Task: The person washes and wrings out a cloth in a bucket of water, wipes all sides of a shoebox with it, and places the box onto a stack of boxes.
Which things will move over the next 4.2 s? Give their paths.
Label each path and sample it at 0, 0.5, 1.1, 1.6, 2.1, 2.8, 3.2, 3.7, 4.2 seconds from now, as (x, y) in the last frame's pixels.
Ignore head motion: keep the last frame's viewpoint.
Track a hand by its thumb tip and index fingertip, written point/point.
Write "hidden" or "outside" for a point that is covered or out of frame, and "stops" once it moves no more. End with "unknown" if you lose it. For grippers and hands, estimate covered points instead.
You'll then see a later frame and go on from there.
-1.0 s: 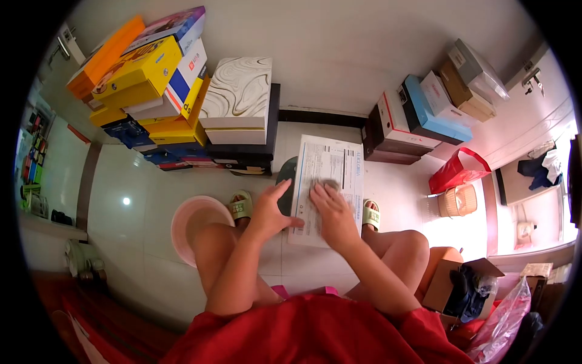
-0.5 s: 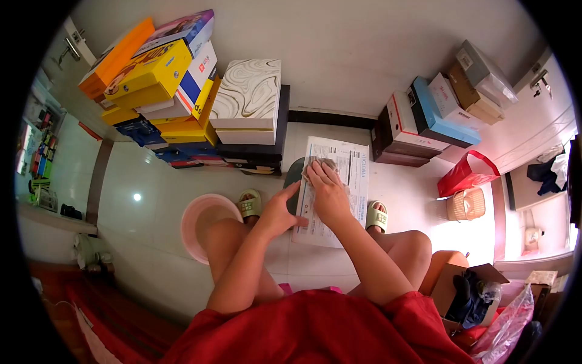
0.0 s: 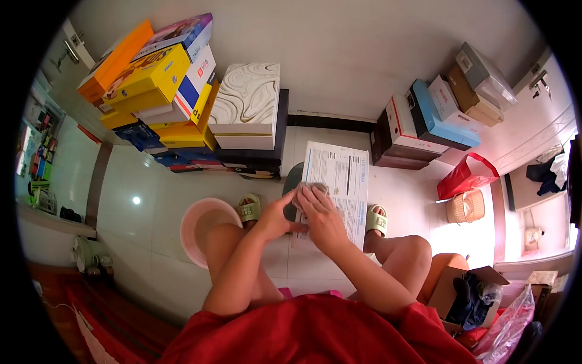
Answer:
gray-brown cloth: (314, 194) (310, 202) (316, 177) (314, 162) (335, 150) (326, 158) (316, 161) (320, 150) (364, 155)
left hand: (307, 231)/(299, 188) (307, 229)/(299, 189) (309, 229)/(298, 189) (307, 220)/(300, 185) (308, 210)/(301, 182) (312, 206)/(300, 166) (311, 206)/(302, 170) (315, 204)/(299, 168) (309, 190)/(319, 167)
right hand: (312, 215)/(301, 193) (304, 228)/(297, 206) (312, 199)/(302, 176) (310, 179)/(302, 161) (344, 138)/(340, 127) (309, 181)/(311, 161) (302, 184)/(303, 164) (301, 168)/(307, 147) (340, 165)/(352, 150)

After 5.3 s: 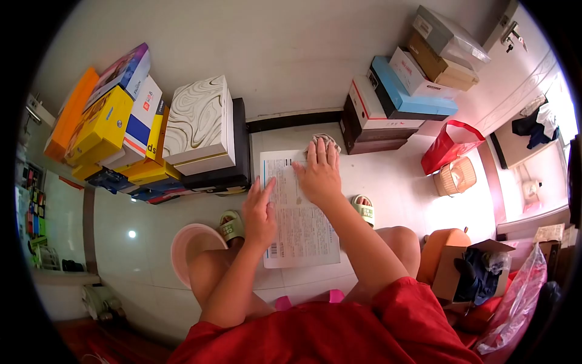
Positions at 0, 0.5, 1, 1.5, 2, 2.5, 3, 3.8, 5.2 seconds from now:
white shoebox with blue stripe and dots: (298, 208) (299, 208) (298, 208) (299, 208) (298, 207) (299, 214) (302, 207) (281, 216) (154, 101)
gray-brown cloth: (324, 147) (308, 154) (278, 180) (317, 173) (296, 242) (339, 239) (344, 236) (320, 252) (226, 156)
left hand: (270, 205)/(271, 179) (269, 204)/(256, 175) (259, 199)/(248, 179) (259, 200)/(252, 181) (259, 198)/(251, 184) (257, 236)/(265, 237) (265, 238)/(272, 241) (251, 243)/(236, 227) (156, 150)/(146, 151)
right hand: (295, 164)/(313, 144) (286, 178)/(292, 158) (264, 208)/(265, 183) (300, 197)/(307, 175) (299, 270)/(287, 253) (349, 249)/(340, 233) (330, 247)/(346, 223) (320, 253)/(315, 234) (230, 158)/(220, 144)

